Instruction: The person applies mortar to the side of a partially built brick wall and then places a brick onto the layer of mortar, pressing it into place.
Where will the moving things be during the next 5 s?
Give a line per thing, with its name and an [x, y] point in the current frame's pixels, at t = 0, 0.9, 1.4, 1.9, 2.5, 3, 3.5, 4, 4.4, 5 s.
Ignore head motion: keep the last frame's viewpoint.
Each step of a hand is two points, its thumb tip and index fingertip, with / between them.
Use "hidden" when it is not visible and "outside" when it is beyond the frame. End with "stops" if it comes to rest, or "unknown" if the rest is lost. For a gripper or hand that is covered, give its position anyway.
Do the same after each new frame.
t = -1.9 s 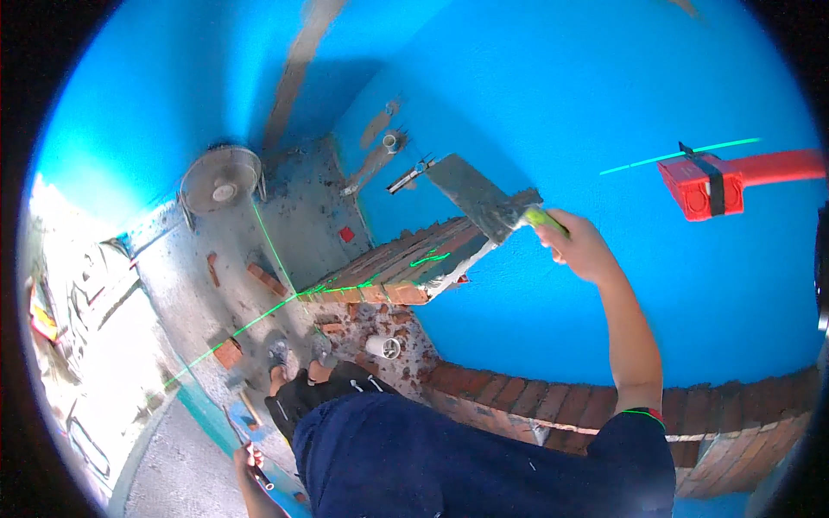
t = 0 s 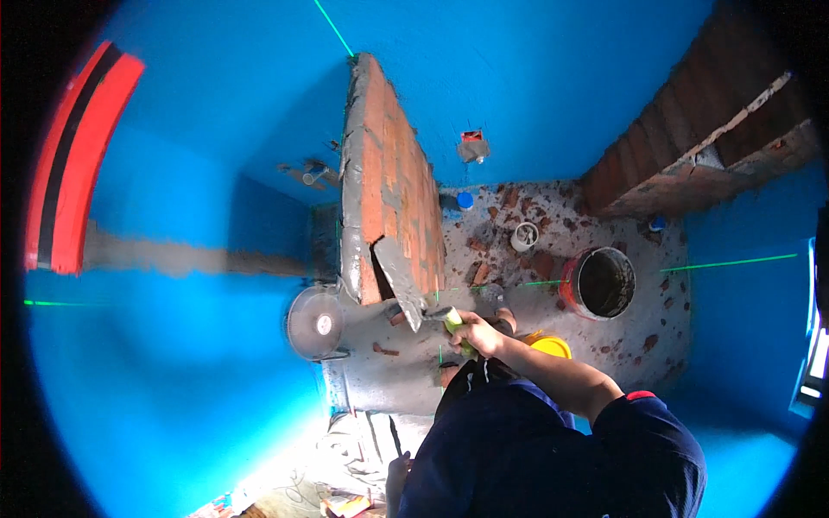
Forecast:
green-handled plastering trowel: [409, 293] [415, 291] [410, 230] [429, 315] [424, 271] [418, 248] [418, 241] [463, 307] [618, 310] [627, 293]
steel bricklaying cleaver: hidden [382, 429] [381, 429] [384, 426] [379, 429] [376, 430] [376, 429] [385, 420] [402, 396] [434, 400]
right hand: [454, 340]/[448, 332] [432, 333]/[431, 327] [416, 279]/[418, 278] [444, 356]/[442, 351] [429, 302]/[425, 302] [430, 278]/[433, 283] [433, 277]/[431, 281] [472, 342]/[469, 346] [595, 312]/[590, 324] [631, 312]/[633, 312]

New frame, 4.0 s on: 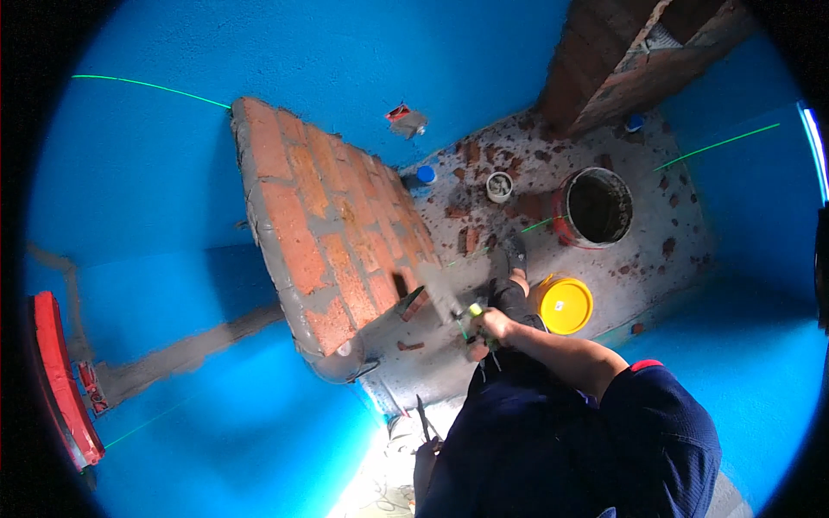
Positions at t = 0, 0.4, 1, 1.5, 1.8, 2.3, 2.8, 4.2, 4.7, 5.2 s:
green-handled plastering trowel: [447, 298] [617, 234] [621, 212] [629, 230] stops
steel bricklaying cleaver: [425, 422] [431, 395] [457, 393] [472, 352] [480, 334] [526, 256] [483, 229] [488, 260] [525, 218] [474, 241]
red brick piece: [475, 350] [475, 350] [475, 350] [475, 350] [475, 350] [475, 350] [475, 350] [472, 274] [470, 268] [470, 276]
left hand: [432, 439]/[439, 443] [434, 421]/[439, 425] [465, 401]/[470, 405] [479, 361]/[494, 360] [495, 340]/[509, 341] [503, 326]/[508, 326] [473, 361]/[468, 365] [468, 269]/[470, 269] stops
right hand: [473, 324]/[472, 329] [594, 243]/[593, 257] [632, 229]/[635, 228] [647, 249]/[638, 242] [593, 260]/[593, 259] [538, 279]/[544, 283] [501, 244]/[510, 250] [522, 267]/[529, 262] [526, 268]/[529, 264] [518, 267]/[525, 264]

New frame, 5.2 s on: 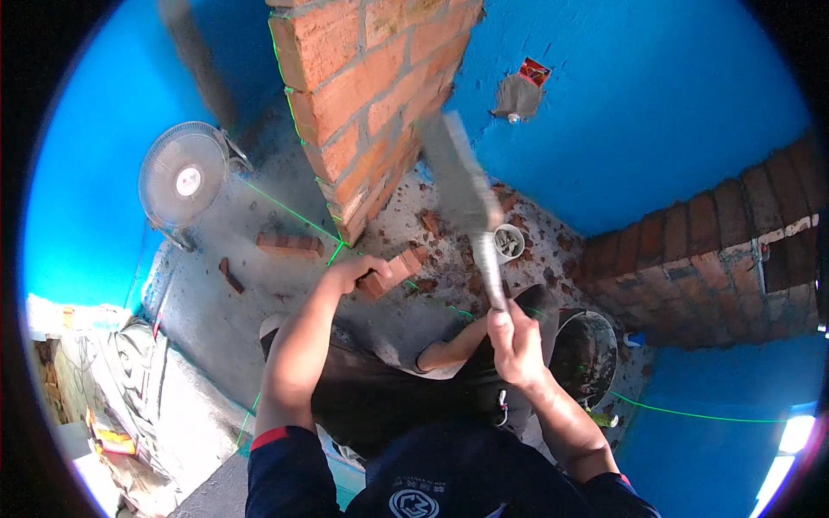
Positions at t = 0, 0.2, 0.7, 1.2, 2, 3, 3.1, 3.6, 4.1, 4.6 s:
steel bricklaying cleaver: [477, 220] [428, 281] [496, 262] [618, 364] [554, 363] [555, 357] [564, 360] [551, 363] [524, 358] [557, 360]
red brick piece: [389, 273] [383, 271] [378, 264] [410, 281] [411, 316] [471, 316] [474, 314] [455, 329] [441, 337] [510, 323]
left hand: [388, 271]/[386, 274] [381, 265]/[383, 266] [356, 238]/[392, 238] [371, 266]/[407, 259] [373, 329]/[381, 287] [444, 311]/[449, 277] [459, 311]/[453, 271] [416, 303]/[437, 289] [416, 337]/[405, 301] [490, 311]/[492, 290]
right hand: [490, 316]/[492, 325] [459, 326]/[467, 331] [510, 324]/[501, 347] [630, 389]/[634, 400] [566, 373]/[564, 369] [584, 362]/[588, 367] [592, 366]/[594, 371] [564, 362]/[572, 362] [544, 355]/[550, 356] [582, 357]/[586, 359]

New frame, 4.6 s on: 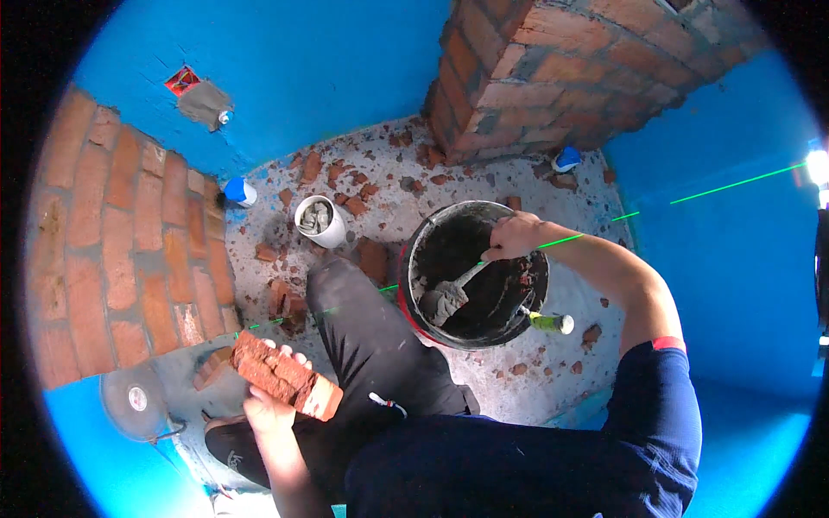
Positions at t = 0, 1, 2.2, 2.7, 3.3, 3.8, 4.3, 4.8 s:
steel bricklaying cleaver: [462, 281] [537, 281] [446, 279] [447, 259] [560, 236] [464, 213] [423, 257] [429, 215]
red brick piece: [286, 376] [438, 306] [381, 303] [387, 255] [364, 185] [341, 139] [324, 128] [310, 157]
left hand: [250, 394]/[266, 344] [382, 293]/[418, 264] [346, 271]/[383, 245] [319, 255]/[366, 191] [313, 237]/[319, 169] [334, 245]/[294, 149] [303, 221]/[261, 144] [315, 257]/[259, 194]
right hand: [486, 259]/[500, 250] [559, 335]/[548, 332] [484, 358]/[492, 337] [504, 377]/[510, 356] [550, 384]/[572, 364] [542, 360]/[553, 331] [531, 395]/[534, 363] [530, 349]/[542, 320]

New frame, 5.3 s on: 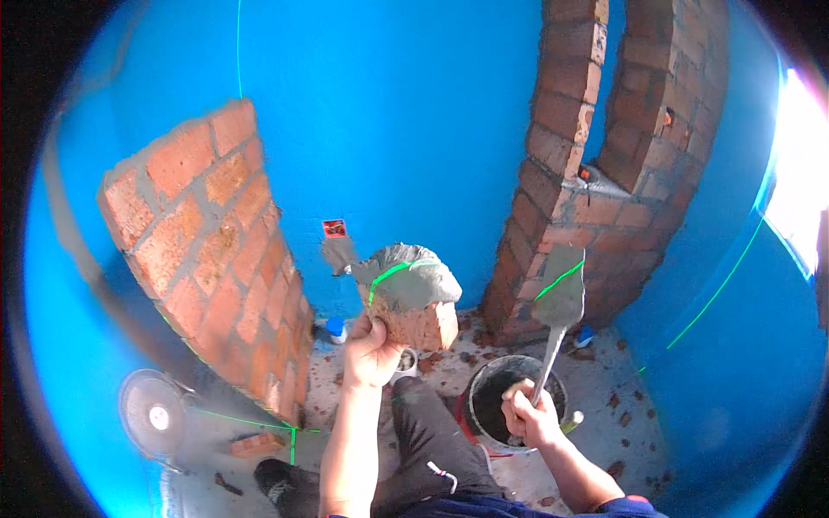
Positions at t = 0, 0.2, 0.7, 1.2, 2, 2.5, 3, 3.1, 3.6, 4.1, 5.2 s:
steel bricklaying cleaver: [557, 317] [492, 292] [366, 265] [362, 272] [320, 205] [377, 261] [411, 255] [409, 254] [373, 278] [355, 291] [300, 211]
red brick piece: [413, 308] [390, 342] [350, 391] [314, 357] [211, 304] [158, 192] [182, 211] [187, 209] [189, 207] [186, 200] [201, 196]
left hand: [377, 320]/[387, 291] [355, 338]/[391, 318] [349, 353]/[378, 356] [311, 342]/[343, 349] [193, 337]/[183, 305] [154, 198]/[148, 205] [181, 205]/[173, 213] [183, 204]/[175, 213] [187, 204]/[180, 209] [185, 196]/[178, 203] [218, 221]/[204, 227]
right hand: [517, 395]/[509, 395] [471, 367]/[454, 364] [382, 373]/[363, 351] [341, 352]/[334, 339] [277, 316]/[279, 300] [401, 337]/[405, 341] [415, 334]/[437, 347] [409, 333]/[425, 349] [376, 349]/[408, 366] [365, 357]/[403, 370] [332, 253]/[348, 277]

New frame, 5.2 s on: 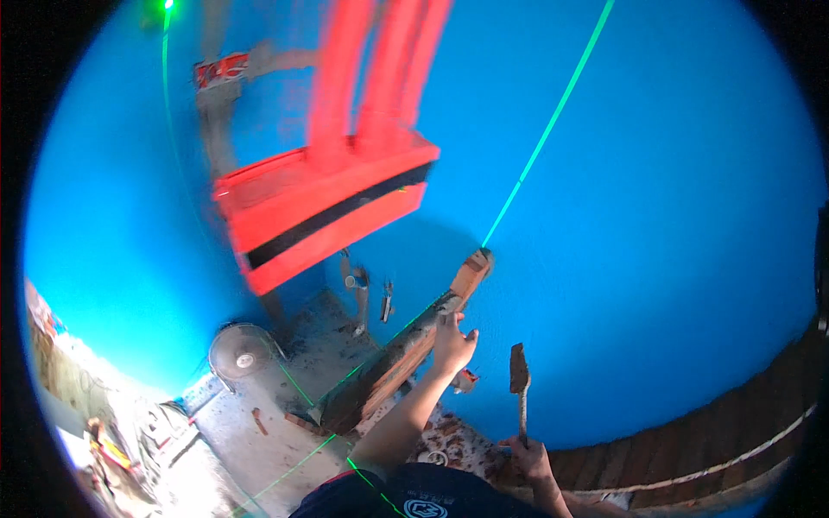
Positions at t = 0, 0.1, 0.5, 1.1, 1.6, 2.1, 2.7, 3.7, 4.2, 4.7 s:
steel bricklaying cleaver: [521, 386] [534, 360] [521, 351] [500, 370] [495, 375] [498, 372] [511, 368] [510, 354] [509, 347] [503, 315]
red brick piece: [471, 275] [471, 275] [473, 276] [476, 277] [477, 276] [478, 275] [472, 276] [483, 272] [488, 266] [489, 262]
left hand: [472, 330]/[458, 316] [474, 320]/[459, 306] [488, 297]/[472, 285] [495, 292]/[475, 274] [492, 288]/[479, 271] [492, 288]/[479, 271] [502, 286]/[491, 269] [490, 287]/[477, 274] [487, 279]/[474, 263] [485, 274]/[479, 263]
right hand: [513, 438]/[504, 447] [528, 418]/[515, 427] [529, 384]/[516, 403] [513, 362]/[501, 378] [504, 359]/[495, 375] [507, 359]/[498, 376] [524, 396]/[536, 396] [529, 367]/[540, 361] [512, 391]/[511, 405] [490, 341]/[483, 351]

